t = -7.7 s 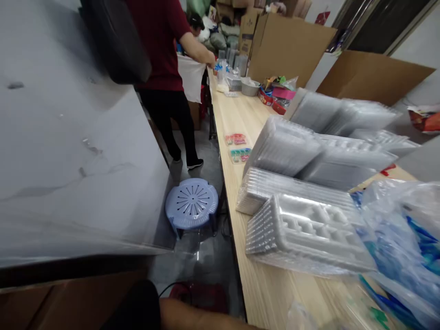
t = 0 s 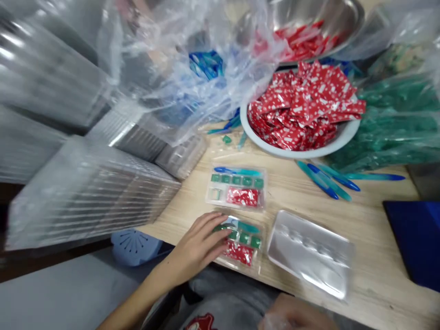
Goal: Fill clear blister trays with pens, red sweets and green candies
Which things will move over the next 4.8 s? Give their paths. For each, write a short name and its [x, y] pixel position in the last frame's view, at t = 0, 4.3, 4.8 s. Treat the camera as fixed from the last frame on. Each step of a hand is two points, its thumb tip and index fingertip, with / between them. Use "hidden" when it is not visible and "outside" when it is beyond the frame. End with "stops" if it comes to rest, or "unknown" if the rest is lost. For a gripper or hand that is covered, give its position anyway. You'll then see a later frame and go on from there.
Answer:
left hand: [221, 241]/[228, 229] [34, 195]/[63, 199] [34, 194]/[50, 201]

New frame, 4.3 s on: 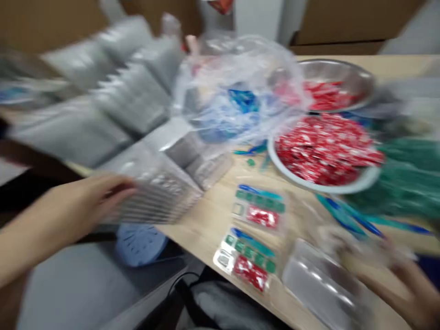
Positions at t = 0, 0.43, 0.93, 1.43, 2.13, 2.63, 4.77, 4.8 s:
clear plastic blister tray: [137, 170] [137, 170] [147, 167] [55, 102] [250, 203] [266, 187] [259, 206] [259, 206]
left hand: [130, 186]/[131, 192] [123, 185]/[125, 192] [116, 181]/[125, 186] outside [242, 237]/[250, 229] [230, 208]/[225, 181] [235, 185]/[239, 182] [234, 187]/[238, 184]

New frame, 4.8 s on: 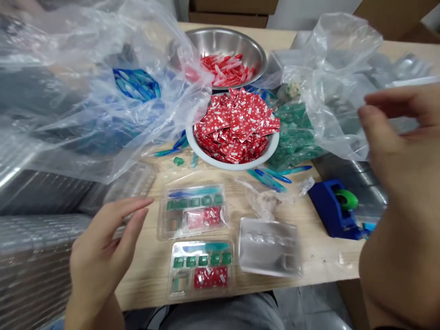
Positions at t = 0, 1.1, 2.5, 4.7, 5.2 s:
red patterned sweet packet: hidden [235, 158] [202, 214] stops
blue and turquoise pen: hidden hidden [202, 198] [190, 188] [190, 188]
left hand: [144, 209]/[152, 201] [177, 228]/[178, 214] [179, 209]/[185, 197] [140, 203]/[146, 192] [85, 248]/[89, 230]
right hand: [358, 108]/[356, 100] [242, 159]/[238, 160] [198, 204]/[202, 193] unknown

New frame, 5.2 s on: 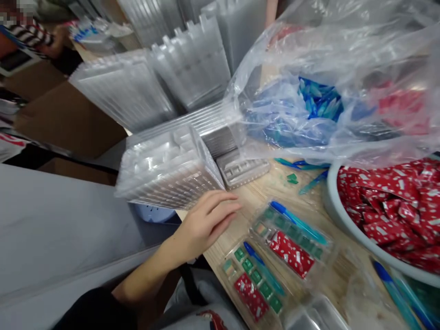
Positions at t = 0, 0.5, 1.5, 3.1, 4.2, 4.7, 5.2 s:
bunch of small green and beige candy packets: hidden [376, 291] [273, 272] outside [292, 317] [278, 292] [276, 292]
clear plastic blister tray: [158, 160] [158, 160] [158, 160] hidden [257, 289] stops
left hand: [233, 214]/[244, 207] [257, 273]/[272, 265] [160, 193]/[166, 179] unknown

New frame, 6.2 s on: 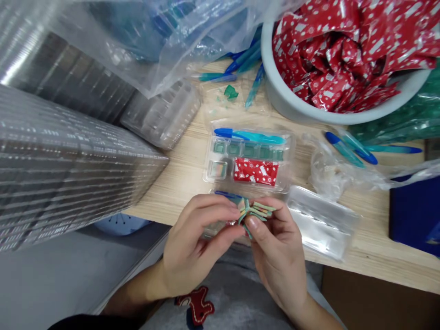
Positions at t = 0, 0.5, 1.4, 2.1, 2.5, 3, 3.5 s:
bunch of small green and beige candy packets: [253, 213] [245, 214] [243, 225] [237, 232] [231, 231] [270, 207] [272, 195]
left hand: [233, 221]/[240, 214] [221, 208]/[227, 200] [232, 230]/[237, 223] [228, 236]/[234, 224] [223, 226]/[226, 218] [220, 169]/[225, 167] [222, 167]/[223, 169]
right hand: [246, 218]/[259, 204] [238, 229]/[247, 204] [234, 238]/[255, 221] [233, 247]/[244, 241] [232, 242]/[228, 237] [263, 209]/[267, 200] [265, 199]/[269, 190]

